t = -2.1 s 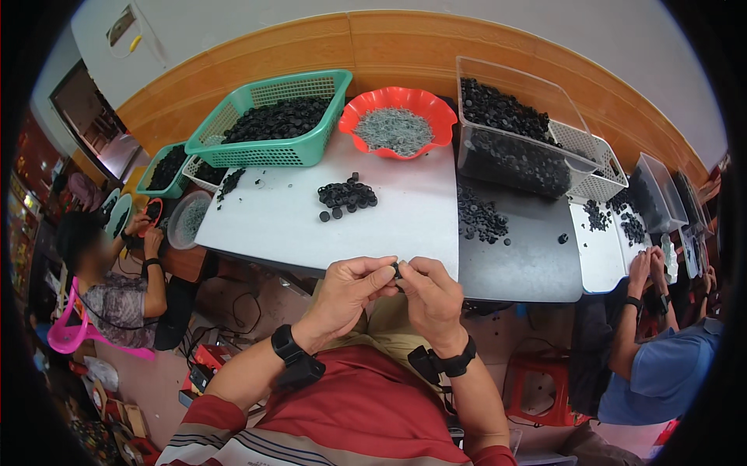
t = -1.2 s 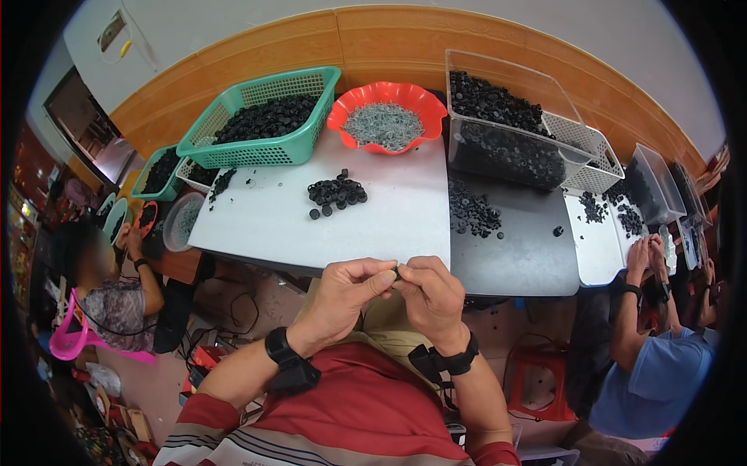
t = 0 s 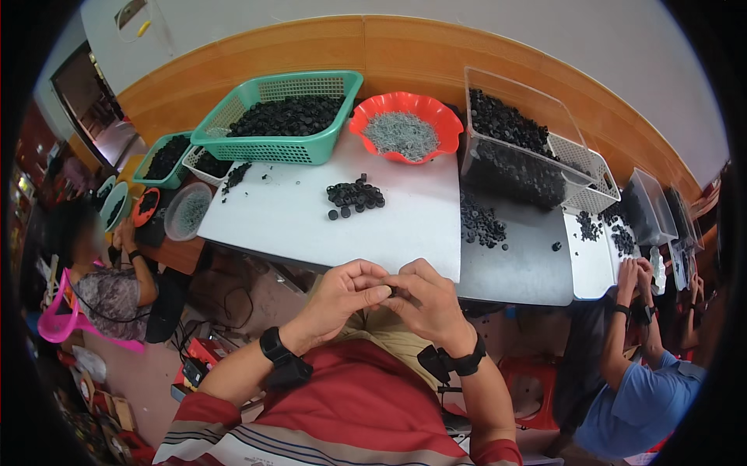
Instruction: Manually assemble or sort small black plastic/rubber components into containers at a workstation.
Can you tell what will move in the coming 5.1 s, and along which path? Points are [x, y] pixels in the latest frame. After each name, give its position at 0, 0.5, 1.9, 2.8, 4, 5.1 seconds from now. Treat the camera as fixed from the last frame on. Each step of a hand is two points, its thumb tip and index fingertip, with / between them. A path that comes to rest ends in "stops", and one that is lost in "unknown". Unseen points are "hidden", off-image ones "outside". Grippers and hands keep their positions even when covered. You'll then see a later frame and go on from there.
small black plastic assembly: [391, 290] [379, 294] [238, 109] hidden hidden hidden
left hand: [383, 289]/[385, 275] [373, 293]/[375, 279] [247, 112]/[244, 106] [338, 228]/[338, 215] [349, 232]/[345, 220] [347, 229]/[344, 219]
right hand: [388, 297]/[388, 281] [374, 302]/[374, 283] [400, 277]/[401, 264] [396, 279]/[398, 266] [380, 214]/[375, 192] [405, 211]/[404, 196]

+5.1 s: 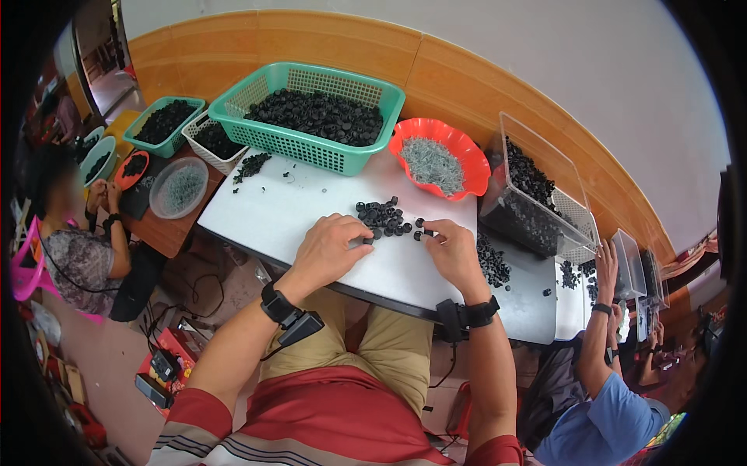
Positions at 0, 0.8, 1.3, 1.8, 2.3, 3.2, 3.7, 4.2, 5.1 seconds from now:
small black round cap: [368, 241] [368, 243] [368, 245] [369, 246] [369, 247] [386, 248] stops
left hand: [368, 249]/[366, 238] [367, 250]/[369, 240] [370, 254]/[370, 240] [371, 255]/[371, 242] [371, 254]/[371, 243] [382, 251]/[386, 244] [384, 259]/[389, 250] stops
right hand: [425, 240]/[426, 225] [423, 235]/[421, 221] [405, 246]/[401, 231] [402, 244]/[393, 233] [406, 244]/[396, 235] [405, 247]/[408, 238] [448, 187]/[448, 171] [448, 180]/[449, 180] [454, 181]/[454, 178]

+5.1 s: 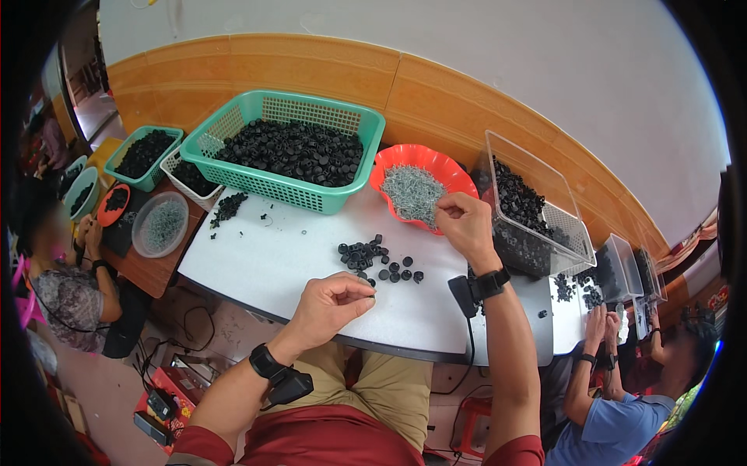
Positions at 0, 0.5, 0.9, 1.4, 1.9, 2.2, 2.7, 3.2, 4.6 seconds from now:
small black round cap: [372, 296] [369, 295] [371, 298] [373, 303] [372, 304] [373, 303] [376, 301] [385, 306] [394, 306]
small grey pins: [444, 210] [429, 252] [381, 301] [378, 305] [376, 305] [379, 306] [383, 307] [387, 308] hidden
right hand: [440, 211]/[440, 207] [430, 257]/[429, 250] [385, 306]/[388, 298] [384, 312]/[387, 305] [379, 309]/[379, 303] [379, 309]/[378, 303] [382, 311]/[382, 295] [380, 316]/[385, 290] [391, 313]/[400, 300]

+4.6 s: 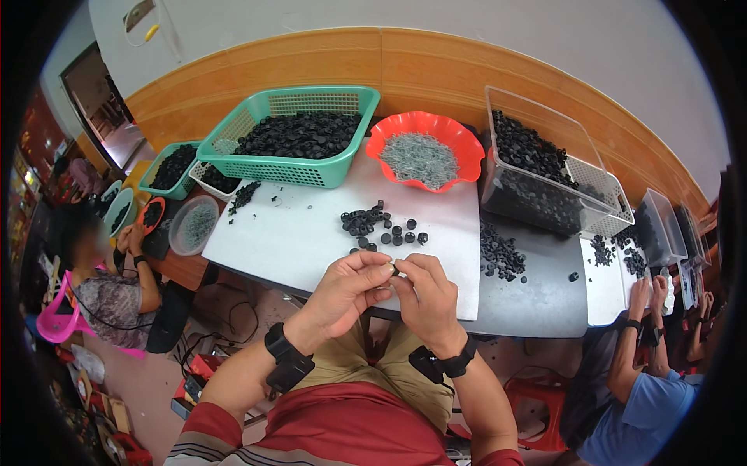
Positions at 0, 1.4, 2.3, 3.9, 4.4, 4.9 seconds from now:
small black round cap: [394, 269] [423, 265] [412, 270] stops
black round plastic housing: [386, 238] hidden [396, 263] [403, 268] stops
left hand: [382, 266]/[388, 260] [383, 256]/[393, 245] [381, 257]/[388, 256] [387, 261]/[397, 265] stops
right hand: [394, 277]/[397, 261] [418, 272]/[424, 259] [409, 279]/[415, 265] stops

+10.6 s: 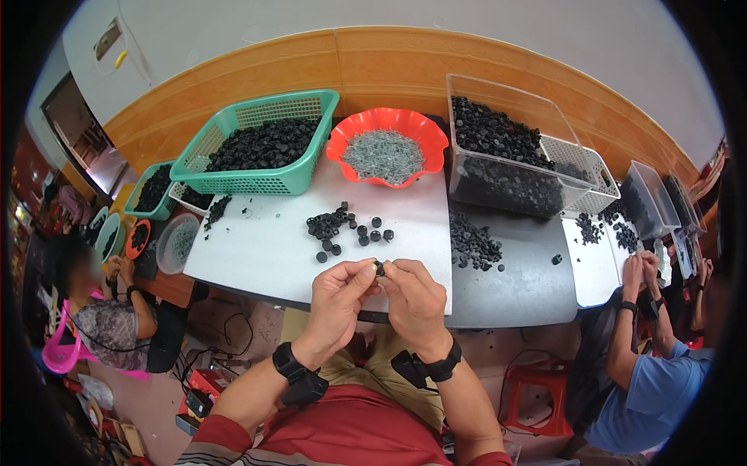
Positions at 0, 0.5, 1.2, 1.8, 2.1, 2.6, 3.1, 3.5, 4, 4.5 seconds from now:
small black round cap: [381, 269] [382, 270] [383, 275] [382, 279] [388, 287] stops
black round plastic housing: [379, 268] [381, 269] [382, 274] [381, 278] [386, 287] stops
left hand: [367, 269]/[375, 263] [369, 271]/[378, 264] [373, 276]/[380, 268] [370, 279]/[375, 270] [373, 283]/[373, 270] [368, 281]/[371, 271] [366, 281]/[372, 274] stops
right hand: [386, 278]/[387, 263] [388, 278]/[389, 264] [386, 281]/[389, 271] [379, 288]/[382, 267] [377, 294]/[377, 273] [377, 292]/[377, 274] [375, 291]/[377, 273] [377, 296]/[379, 278] [379, 298]/[380, 279] [375, 297]/[376, 275]

